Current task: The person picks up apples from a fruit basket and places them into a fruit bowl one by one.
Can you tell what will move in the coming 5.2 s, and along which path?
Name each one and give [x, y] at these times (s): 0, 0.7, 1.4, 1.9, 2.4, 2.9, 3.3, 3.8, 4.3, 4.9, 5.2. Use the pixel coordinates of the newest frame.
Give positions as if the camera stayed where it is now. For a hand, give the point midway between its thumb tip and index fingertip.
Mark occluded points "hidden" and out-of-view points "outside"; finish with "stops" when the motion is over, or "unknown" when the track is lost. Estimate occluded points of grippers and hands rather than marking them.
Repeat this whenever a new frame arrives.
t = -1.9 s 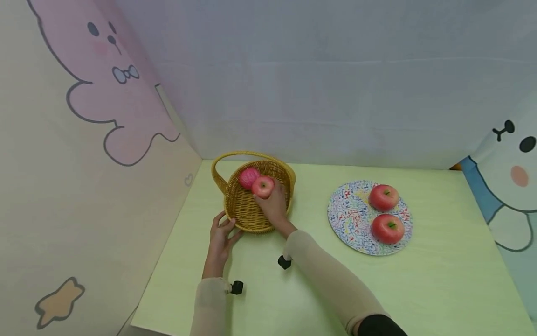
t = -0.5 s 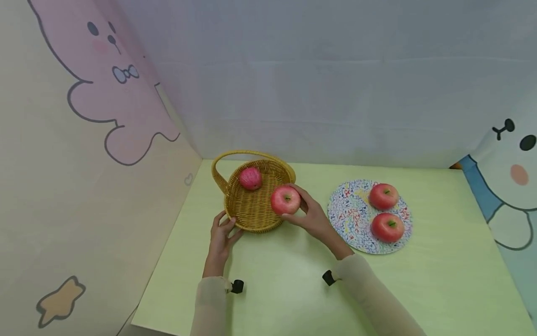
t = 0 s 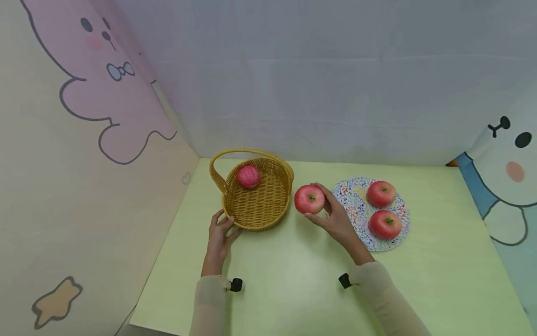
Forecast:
light red apple with green stem: [310, 200] [344, 191] [349, 194] stops
right hand: [309, 199] [345, 190] [350, 191] [351, 192] [351, 193] [352, 194] [342, 196] [318, 197] [293, 201] [269, 190] [260, 183]

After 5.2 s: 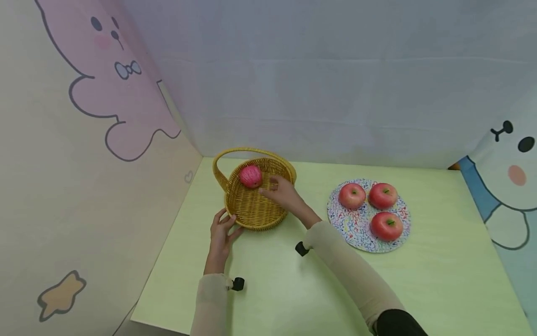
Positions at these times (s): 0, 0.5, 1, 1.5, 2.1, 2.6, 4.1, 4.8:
right hand: [262, 183] [258, 177] [257, 177] [253, 177] [249, 175] [248, 175] [246, 172] [252, 184]

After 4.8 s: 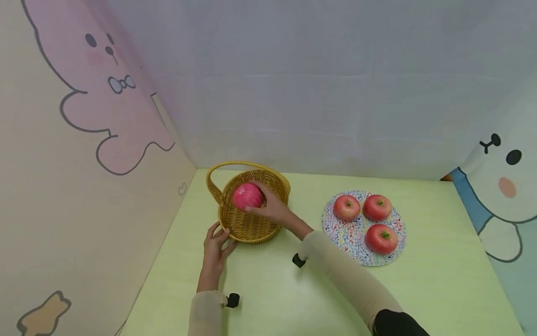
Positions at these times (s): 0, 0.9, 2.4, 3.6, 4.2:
deep pink apple: [248, 197] [281, 210] [346, 234] stops
right hand: [246, 195] [281, 209] [347, 234] stops

